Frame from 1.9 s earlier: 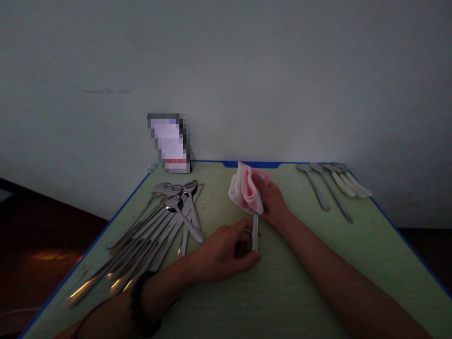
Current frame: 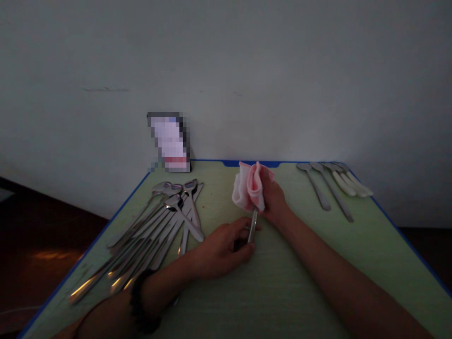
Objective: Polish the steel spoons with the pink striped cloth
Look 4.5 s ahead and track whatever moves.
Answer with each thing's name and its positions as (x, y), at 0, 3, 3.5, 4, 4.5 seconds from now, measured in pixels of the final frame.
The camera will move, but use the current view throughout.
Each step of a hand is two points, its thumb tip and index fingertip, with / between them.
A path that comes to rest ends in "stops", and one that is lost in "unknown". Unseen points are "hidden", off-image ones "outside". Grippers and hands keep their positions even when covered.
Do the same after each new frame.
pink and white striped cloth: (251, 186) hidden (259, 177) (255, 182) (255, 181)
round-bowled steel spoon: (254, 215) (259, 209) (244, 198) (243, 181) (292, 165)
left hand: (254, 247)/(260, 235) (254, 234)/(244, 253) (237, 208)/(243, 218) (242, 209)/(244, 221) (254, 225)/(253, 251)

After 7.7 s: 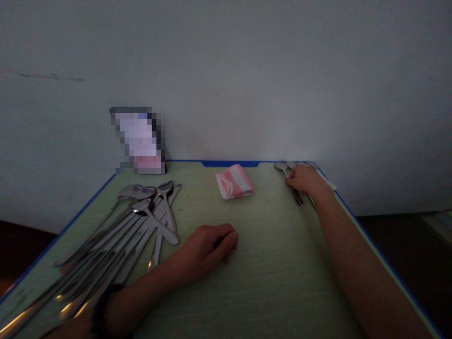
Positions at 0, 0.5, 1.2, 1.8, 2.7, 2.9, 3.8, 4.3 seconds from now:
pink and white striped cloth: (234, 182) (234, 182) (228, 184) (228, 184) (229, 185) (238, 188) (254, 190) (247, 198)
long-handled steel spoon: hidden hidden hidden (93, 240) (176, 241) (197, 227) (218, 210) (229, 218)
left hand: (237, 236)/(229, 257) (237, 236)/(235, 249) (126, 210)/(112, 207) (114, 223)/(98, 234) (190, 233)/(185, 243) (209, 219)/(213, 228) (226, 212)/(225, 215) (232, 218)/(235, 224)
right hand: (288, 181)/(291, 180) (261, 176)/(263, 176) (232, 193)/(231, 190) (233, 193)/(232, 191) (230, 201)/(232, 192) (241, 207)/(242, 199) (266, 191)/(260, 190) (277, 187)/(268, 186)

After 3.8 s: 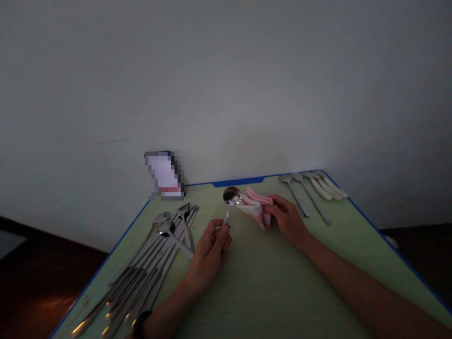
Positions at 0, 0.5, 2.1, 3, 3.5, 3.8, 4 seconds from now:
pink and white striped cloth: (256, 205) (250, 213) (265, 208) (258, 206) (258, 210) (258, 214) (259, 217)
long-handled steel spoon: (225, 226) (237, 233) (244, 238) (244, 235) (245, 234) (247, 243) (246, 245)
left hand: (231, 227)/(232, 231) (238, 233)/(243, 239) (243, 242)/(248, 243) (241, 248)/(249, 250) (241, 247)/(249, 247) (245, 261)/(253, 264) (244, 260)/(251, 267)
right hand: (268, 205)/(263, 204) (278, 200)/(269, 200) (280, 197)/(261, 202) (265, 211)/(264, 205) unknown

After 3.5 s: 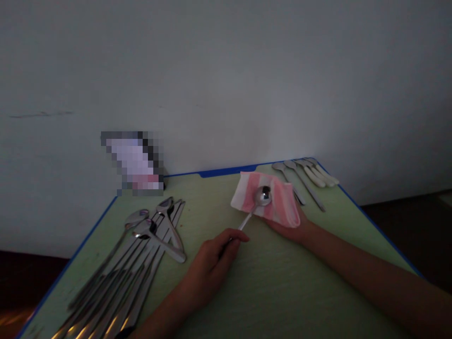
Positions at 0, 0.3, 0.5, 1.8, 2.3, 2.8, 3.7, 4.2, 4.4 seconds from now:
pink and white striped cloth: (255, 202) (255, 206) (256, 209) (260, 197) (256, 202) (263, 189) (259, 195) stops
long-handled steel spoon: (242, 228) (244, 237) (244, 240) (251, 241) (256, 240) (257, 238) (255, 234) (253, 230) (251, 230)
left hand: (239, 243)/(246, 242) (244, 257)/(252, 259) (243, 256)/(250, 261) (251, 275)/(261, 277) (254, 269)/(264, 278) (253, 277)/(267, 276) (254, 265)/(262, 258) (248, 251)/(250, 270) (245, 249)/(250, 270)

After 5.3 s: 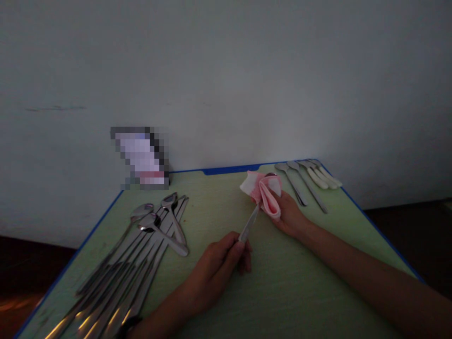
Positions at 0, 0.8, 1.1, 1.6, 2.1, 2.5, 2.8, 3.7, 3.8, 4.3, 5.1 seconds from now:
pink and white striped cloth: (262, 192) (260, 193) (259, 194) (255, 198) (241, 220) (241, 221) (242, 220) (258, 198) stops
long-handled steel spoon: (248, 227) (248, 226) (248, 227) (248, 227) (249, 198) (248, 199) (248, 198) (255, 234) (254, 234) (246, 232) (244, 233)
left hand: (244, 245)/(250, 259) (246, 243)/(250, 260) (246, 243)/(250, 260) (246, 242)/(249, 260) (245, 243)/(246, 262) (246, 242)/(245, 265) (246, 243)/(247, 266) (256, 264)/(244, 283) (255, 265)/(248, 277) (245, 251)/(252, 227) (244, 249)/(251, 232)
right hand: (265, 188)/(262, 192) (263, 190)/(260, 195) (263, 191)/(260, 195) (255, 203)/(256, 202) (241, 232)/(245, 226) (242, 231)/(245, 227) (244, 230)/(244, 228) (262, 193)/(254, 197) (262, 193)/(255, 197) (263, 193)/(260, 198) (260, 196)/(259, 202)

